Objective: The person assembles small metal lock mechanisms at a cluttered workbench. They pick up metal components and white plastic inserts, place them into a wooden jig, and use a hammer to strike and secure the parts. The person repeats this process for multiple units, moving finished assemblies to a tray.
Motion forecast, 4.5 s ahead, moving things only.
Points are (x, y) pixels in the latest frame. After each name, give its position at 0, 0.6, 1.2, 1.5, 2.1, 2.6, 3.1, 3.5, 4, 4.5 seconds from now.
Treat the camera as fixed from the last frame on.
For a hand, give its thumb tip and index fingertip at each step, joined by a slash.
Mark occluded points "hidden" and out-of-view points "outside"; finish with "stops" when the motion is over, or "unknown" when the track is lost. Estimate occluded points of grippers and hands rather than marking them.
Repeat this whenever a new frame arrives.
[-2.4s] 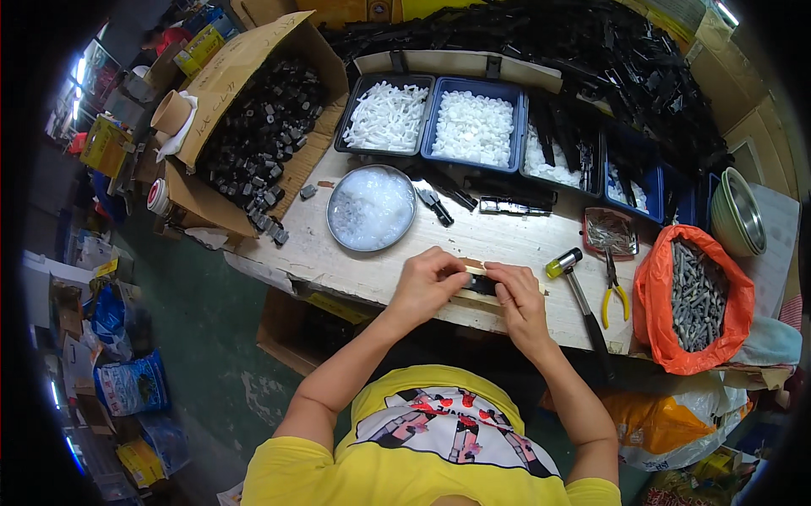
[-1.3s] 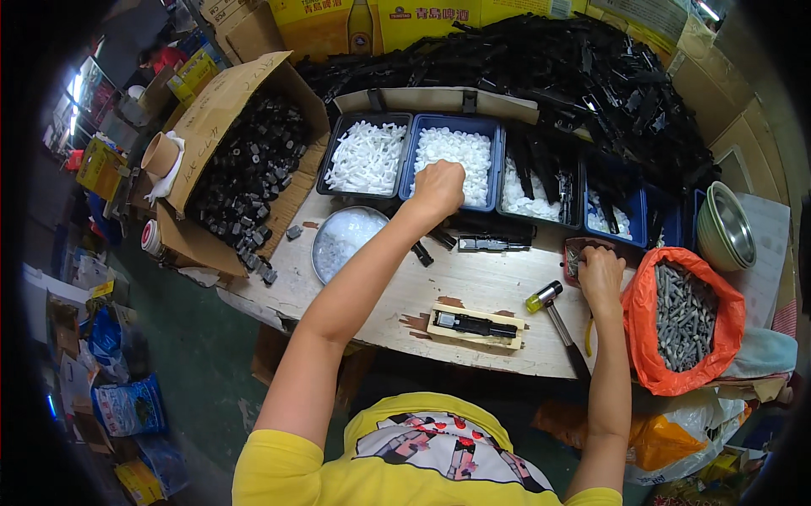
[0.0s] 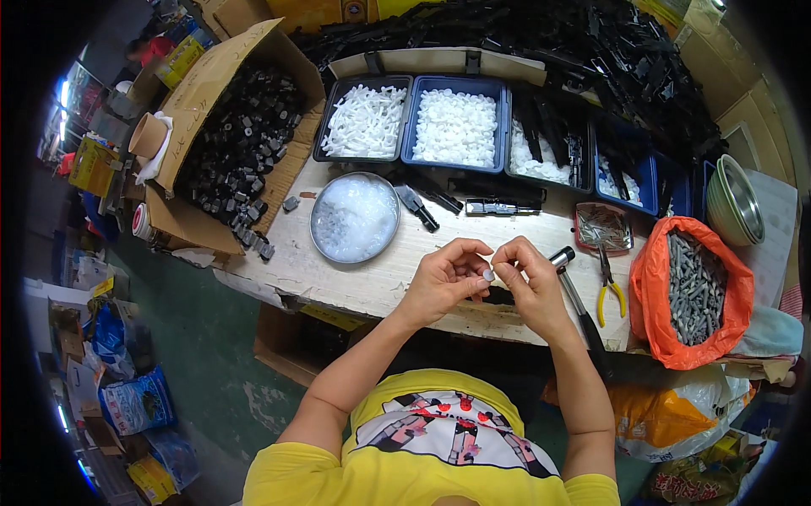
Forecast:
small white plastic insert: (488, 275) (474, 274) (469, 285) hidden hidden hidden hidden hidden hidden hidden
small white plastic insert: hidden hidden hidden hidden hidden hidden (492, 277) (487, 287) (477, 295) (479, 290)
left hand: (486, 282)/(487, 253) (472, 283)/(477, 267) (463, 291)/(470, 273) (473, 282)/(470, 272) (483, 166)/(482, 156) (490, 162)/(492, 160) (486, 277)/(489, 272) (478, 286)/(482, 281) (470, 290)/(474, 285) (474, 301)/(476, 281)
right hand: (498, 268)/(497, 267) (481, 280)/(485, 274) (484, 290)/(481, 287) (534, 256)/(536, 251) (587, 234)/(589, 230) (589, 233)/(588, 230) (515, 281)/(508, 270) (508, 288)/(502, 277) (497, 297)/(486, 280) (495, 299)/(494, 292)

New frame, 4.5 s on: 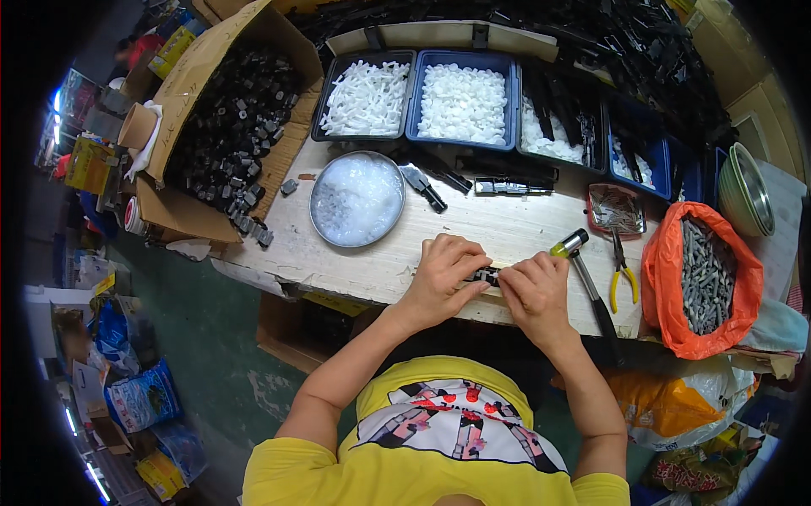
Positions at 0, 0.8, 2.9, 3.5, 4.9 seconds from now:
small white plastic insert: hidden hidden (526, 264) (498, 255) hidden
left hand: (484, 286)/(486, 265) (515, 276)/(518, 262) (520, 267)/(533, 260) (484, 253)/(505, 251) (493, 287)/(496, 277)
right hand: (506, 283)/(505, 277) (566, 247)/(567, 239) (544, 254)/(551, 255) (519, 272)/(520, 260) (691, 270)/(694, 265)

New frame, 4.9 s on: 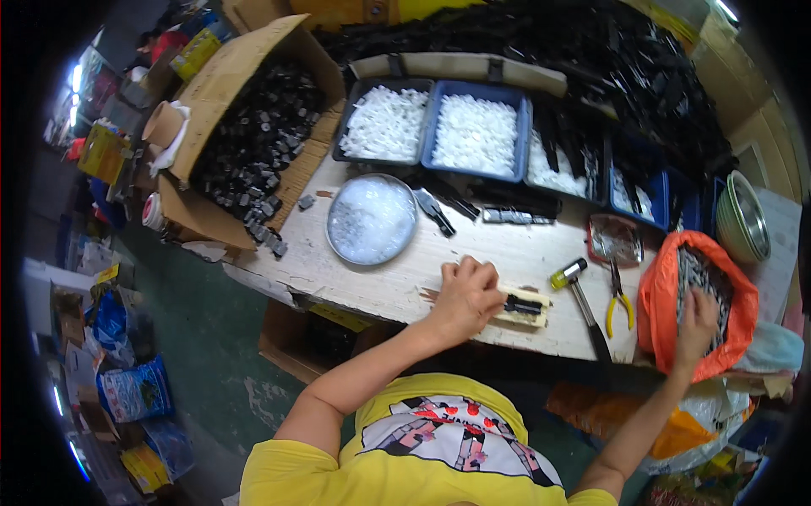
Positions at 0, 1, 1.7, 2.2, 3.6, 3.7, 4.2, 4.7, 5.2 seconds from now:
white plastic pin: hidden hidden (340, 206) (344, 210) (501, 302) (506, 300) stops
left hand: (497, 310)/(500, 300) (381, 113)/(381, 109) (336, 205)/(338, 200) (337, 208)/(340, 205) (488, 307)/(494, 284) (495, 310)/(500, 285) (500, 309)/(505, 285) (495, 310)/(500, 306) (495, 311)/(502, 306)
right hand: (687, 299)/(689, 294) (678, 315)/(681, 310) (708, 299)/(710, 292) (673, 291)/(678, 280) (550, 318)/(547, 303) (552, 321)/(549, 305) (545, 320)/(535, 305) stops

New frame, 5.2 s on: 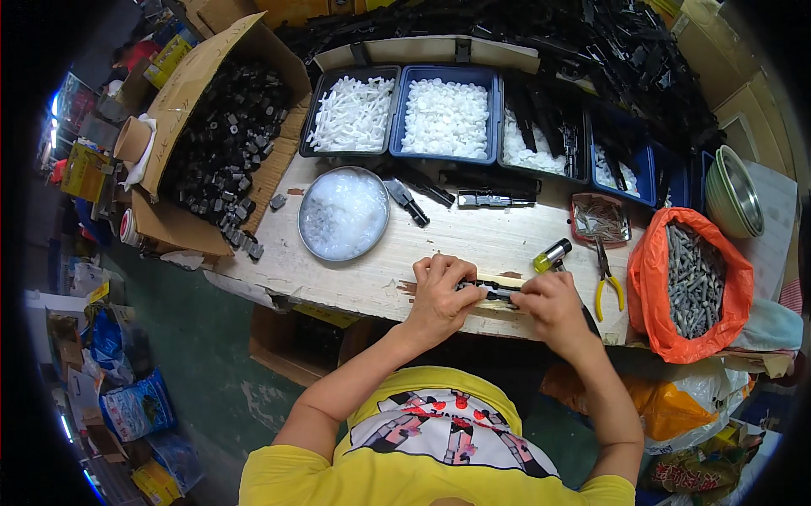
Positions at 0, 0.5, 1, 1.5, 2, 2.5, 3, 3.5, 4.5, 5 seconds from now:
yellow-faced mallet: (555, 259) (555, 259) (555, 259) (555, 259) (555, 259) (565, 280) (557, 318) (525, 312) (487, 268) (484, 298)
black lock cover: (495, 200) (491, 201) (492, 295) (466, 283) (462, 285) (482, 287) stops
left hand: (475, 299)/(481, 294) (475, 300)/(477, 292) (488, 317)/(487, 291) (449, 294)/(453, 267) (442, 295)/(444, 272) (450, 298)/(473, 285) (456, 299)/(482, 288) (457, 300)/(485, 287) (436, 299)/(425, 252) (414, 295)/(414, 239)
right hand: (528, 307)/(517, 297) (503, 212)/(501, 203) (503, 267)/(507, 245) (481, 297)/(478, 274) (473, 300)/(475, 278) (567, 285)/(574, 271) (559, 317)/(562, 299) (523, 317)/(534, 313) (482, 279)/(492, 276) (485, 302)/(490, 287)

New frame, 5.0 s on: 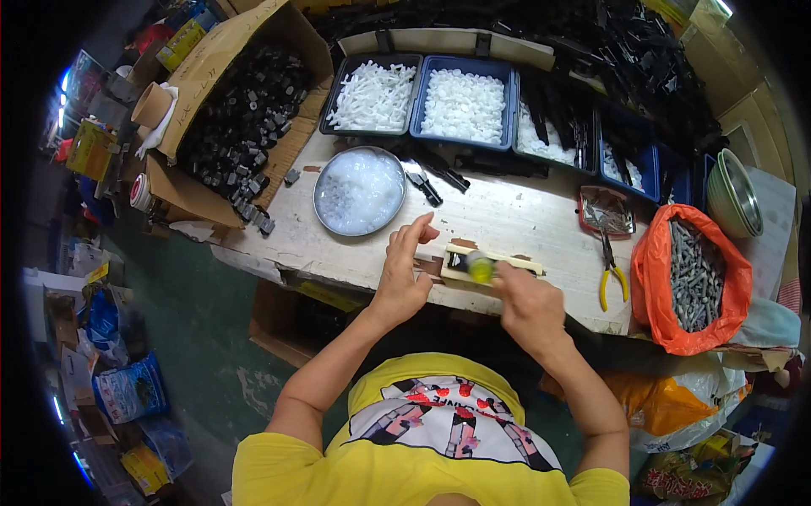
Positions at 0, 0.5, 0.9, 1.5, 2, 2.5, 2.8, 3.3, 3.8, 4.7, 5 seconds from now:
yellow-faced mallet: (497, 278) (560, 267) stops
yellow-handled pliers: (610, 266) (609, 258) (597, 275) (508, 294) (471, 312) (623, 260) (618, 245) (618, 250) stops
black lock housing: (488, 266) (501, 259) (462, 269) (453, 279) (410, 330) hidden hidden hidden hidden hidden hidden
black lock cover: (488, 263) (500, 256) (461, 267) (454, 276) (410, 327) hidden hidden hidden hidden hidden hidden
black lock housing: hidden hidden hidden hidden hidden hidden hidden (568, 106) (512, 258) (482, 265) (482, 264)
small grey metal block: hidden hidden hidden hidden hidden hidden hidden (283, 229) (288, 233) (418, 256) (464, 264)
left hand: (427, 273)/(432, 217) (482, 271)/(497, 243) (471, 246)/(477, 235) (475, 281)/(476, 254) (428, 301)/(445, 307) (277, 244)/(264, 237) (277, 225)/(267, 221) (287, 236)/(280, 228) (286, 240)/(288, 229) (467, 265)/(461, 257) (462, 264)/(456, 261)
right hand: (497, 283)/(503, 268) (600, 272)/(611, 266) (587, 276)/(594, 277) (500, 309)/(510, 298) (482, 332)/(495, 322) (614, 262)/(623, 267) (616, 250)/(626, 253) (559, 125)/(563, 125) (530, 268)/(521, 254) (486, 275)/(488, 244) (484, 275)/(487, 251)

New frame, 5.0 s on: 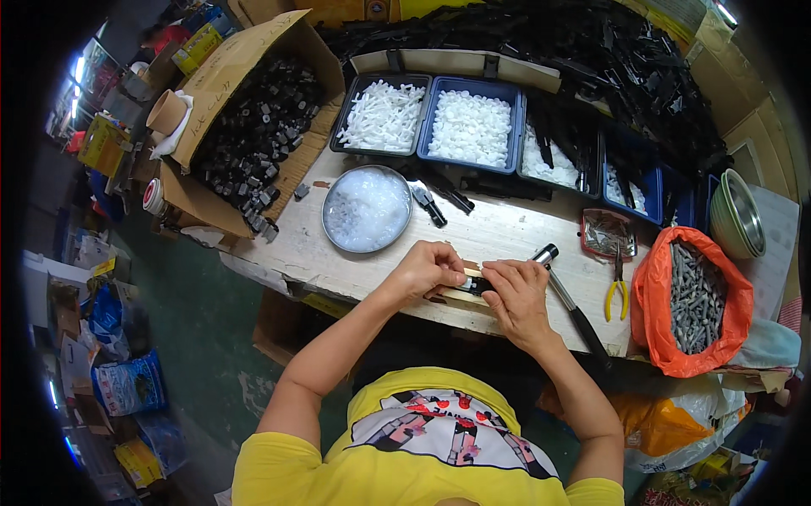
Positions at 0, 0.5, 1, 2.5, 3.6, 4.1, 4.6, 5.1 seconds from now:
black lock housing: (479, 286) (495, 290) stops
small white plastic insert: hidden hidden hidden (499, 277) (476, 279) hidden hidden hidden
left hand: (463, 283)/(458, 280) (483, 173)/(469, 169) (480, 147)/(474, 138) (492, 278)/(502, 261) (471, 286)/(478, 269) (520, 219)/(523, 201) (534, 166)/(537, 165) (545, 191)/(545, 187)
right hand: (484, 295)/(488, 271) (596, 241)/(600, 231) (597, 239)/(596, 234) (505, 272)/(505, 263) (487, 289)/(487, 284) (599, 230)/(603, 224) (591, 229)/(591, 225) (606, 235)/(608, 234)

